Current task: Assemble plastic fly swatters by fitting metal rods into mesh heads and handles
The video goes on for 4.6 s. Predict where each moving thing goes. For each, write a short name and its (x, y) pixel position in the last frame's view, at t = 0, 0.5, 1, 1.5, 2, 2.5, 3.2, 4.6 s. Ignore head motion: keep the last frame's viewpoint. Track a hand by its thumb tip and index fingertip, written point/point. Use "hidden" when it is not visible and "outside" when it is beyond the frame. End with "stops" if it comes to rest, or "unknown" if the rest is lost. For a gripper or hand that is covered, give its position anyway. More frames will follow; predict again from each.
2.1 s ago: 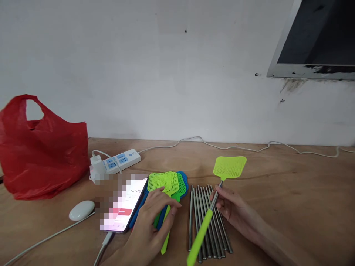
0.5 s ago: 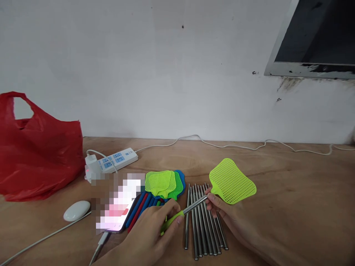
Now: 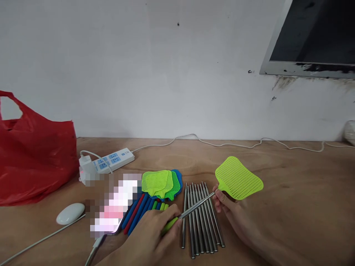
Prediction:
lime green fly swatter: (210, 196) (201, 187) (195, 189) (194, 192) (217, 189) (229, 188) (223, 179) (223, 179)
lime green plastic handle: (166, 207) (166, 207) (166, 207) (166, 207) (166, 207) (166, 207) (166, 207) (179, 222)
metal rod: (216, 218) (216, 218) (216, 218) (216, 218) (216, 218) (216, 218) (216, 218) (210, 195)
left hand: (183, 222)/(179, 235) (177, 216)/(178, 224) (180, 217)/(180, 229) (183, 217)/(182, 230) (179, 216)/(185, 215) (176, 216)/(179, 227) (165, 199)/(168, 185) (181, 224)/(174, 231)
right hand: (214, 193)/(212, 194) (219, 177)/(216, 182) (211, 188)/(211, 198) (211, 188)/(211, 199) (221, 174)/(219, 182) (222, 180)/(231, 189) (214, 192)/(216, 194) (216, 185)/(215, 187)

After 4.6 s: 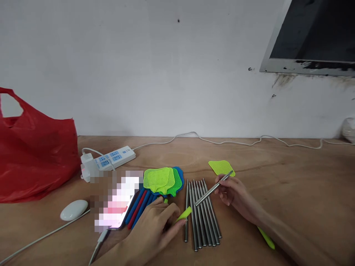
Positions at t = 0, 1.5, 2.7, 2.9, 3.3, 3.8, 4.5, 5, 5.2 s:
lime green plastic handle: (182, 216) (181, 217) (192, 209) (219, 208) (227, 216) (242, 221) (257, 237) (255, 239) (255, 239)
metal rod: (214, 188) (211, 190) (216, 184) (226, 177) (223, 179) (222, 181) (214, 205) (210, 215) (210, 215)
lime green mesh swatter head: (157, 178) (157, 178) (157, 178) (157, 178) (161, 179) (166, 184) (168, 188) (170, 193) (168, 194)
left hand: (184, 218)/(177, 225) (185, 220)/(175, 226) (183, 219)/(181, 226) (174, 204)/(175, 195) (173, 207)/(177, 189) (166, 198)/(173, 192) (168, 208)/(182, 204) (170, 211)/(185, 207) (171, 214)/(182, 217)
right hand: (218, 180)/(217, 183) (218, 183)/(213, 186) (217, 182)/(213, 187) (224, 173)/(221, 181) (222, 173)/(219, 181) (219, 175)/(215, 183) (209, 201)/(206, 218) (206, 217)/(202, 230) (205, 217)/(202, 230)

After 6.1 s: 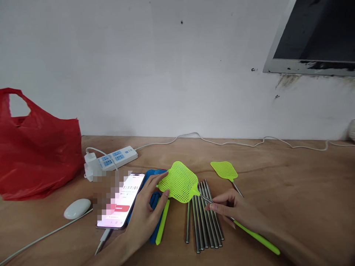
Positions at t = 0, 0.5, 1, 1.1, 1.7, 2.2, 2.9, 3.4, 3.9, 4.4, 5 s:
lime green plastic handle: (257, 237) (256, 242) (257, 245) (256, 246) (259, 243) (194, 229) (168, 239) (162, 247) (163, 242) (167, 236) (175, 222)
metal rod: (216, 207) (215, 211) (215, 213) (213, 215) (219, 208) (214, 194) (201, 206) (201, 211) (206, 200) stops
lime green mesh swatter head: (179, 183) (178, 185) (177, 188) (176, 189) (183, 177) (232, 166) (233, 182) (237, 185) (246, 169) (243, 172) (247, 172)
left hand: (168, 188)/(169, 173) (168, 185)/(167, 173) (171, 188)/(169, 175) (171, 188)/(168, 174) (166, 184)/(165, 172) (183, 206)/(185, 218) (192, 215)/(190, 223) (196, 221)/(189, 243) (192, 216)/(185, 233) stops
right hand: (208, 207)/(204, 216) (206, 209)/(202, 218) (204, 212)/(205, 226) (203, 213)/(204, 228) (208, 196)/(205, 207) (219, 181)/(213, 186) (214, 194)/(210, 194) (213, 200)/(209, 200) (226, 182)/(224, 181) (224, 185)/(221, 184) (234, 176)/(224, 182)

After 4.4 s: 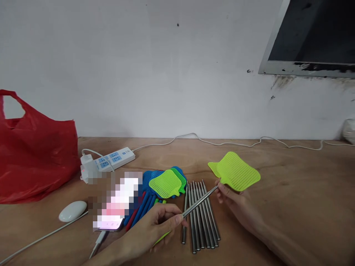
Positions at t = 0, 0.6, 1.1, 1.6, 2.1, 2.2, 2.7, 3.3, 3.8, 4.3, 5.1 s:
lime green plastic handle: (163, 236) (171, 222) (171, 218) (172, 218) (175, 221) (193, 229) (246, 237) (247, 230) (251, 242) stops
metal rod: (200, 200) (203, 199) (195, 201) (197, 202) (202, 200) (213, 195) (229, 199) (231, 197) (227, 182) stops
lime green mesh swatter head: (238, 171) (241, 172) (229, 176) (229, 178) (233, 174) (233, 166) (211, 160) (218, 169) stops
lime green plastic handle: (164, 202) (164, 202) (164, 202) (164, 202) (164, 202) (164, 202) (164, 202) (164, 202) (164, 202) (164, 202) (173, 218)
metal rod: (211, 209) (211, 209) (211, 209) (211, 209) (211, 209) (211, 209) (211, 209) (211, 209) (211, 209) (215, 210) (219, 205)
left hand: (187, 217)/(183, 231) (186, 218)/(183, 231) (181, 218)/(178, 229) (182, 218)/(178, 231) (186, 220)/(176, 235) (186, 222)/(175, 238) (181, 218)/(181, 229) (182, 226)/(193, 222) (180, 222)/(191, 217) (170, 200)/(172, 190) (173, 215)/(167, 224)
right hand: (220, 185)/(217, 184) (229, 176)/(220, 182) (215, 186)/(216, 194) (214, 189)/(216, 199) (213, 189)/(210, 192) (219, 183)/(217, 190) (216, 179)/(223, 182) (224, 178)/(224, 179) (212, 202)/(213, 202) (213, 201)/(217, 203) (213, 196)/(219, 202)

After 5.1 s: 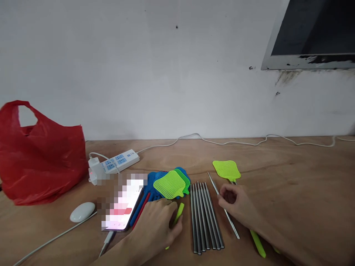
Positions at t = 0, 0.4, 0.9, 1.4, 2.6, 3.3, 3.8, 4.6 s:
lime green plastic handle: (177, 219) (184, 217) (181, 216) (181, 218) (246, 224) (249, 217) (242, 232) (246, 225)
metal rod: (224, 205) (221, 184) (213, 190) (211, 197) (216, 183) (216, 180) (202, 201) (205, 199)
left hand: (178, 216)/(172, 225) (186, 219)/(183, 225) (186, 219)/(184, 221) (187, 222)/(186, 223) (177, 199)/(171, 178) (177, 198)/(171, 178) (175, 195)/(167, 176) (178, 195)/(168, 179)
right hand: (217, 196)/(224, 202) (222, 182)/(220, 184) (214, 193)/(213, 195) (222, 186)/(219, 192) (215, 183)/(214, 195) (214, 183)/(214, 199) (202, 203)/(201, 219) (204, 201)/(203, 220)

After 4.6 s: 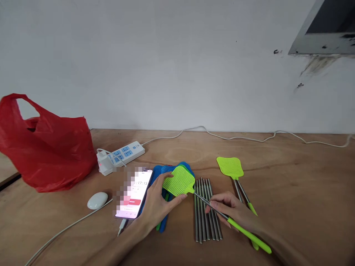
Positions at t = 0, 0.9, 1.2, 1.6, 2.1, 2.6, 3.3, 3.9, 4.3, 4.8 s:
lime green plastic handle: (249, 235) (249, 242) (246, 247) (245, 251) (248, 253) (215, 236) (183, 209) (184, 217) (181, 216) (179, 214)
metal rod: (211, 206) (212, 209) (211, 213) (210, 215) (213, 217) (223, 194) (206, 194) (204, 206) (205, 208) (211, 196)
lime green mesh swatter head: (179, 182) (180, 184) (180, 185) (179, 184) (182, 187) (230, 164) (237, 180) (244, 189) (240, 191) (259, 173)
left hand: (183, 193)/(173, 177) (181, 192)/(175, 179) (175, 186)/(174, 178) (175, 186)/(175, 180) (179, 187)/(176, 181) (176, 186)/(177, 190) (190, 206)/(186, 214) (195, 213)/(193, 220) (195, 216)/(189, 227) (189, 213)/(187, 221)
right hand: (208, 202)/(205, 216) (207, 206)/(204, 216) (206, 208)/(202, 216) (204, 211)/(202, 220) (206, 210)/(205, 210) (223, 187)/(219, 189) (221, 188)/(218, 190) (213, 197)/(210, 197) (217, 197)/(214, 196) (243, 178)/(234, 180)

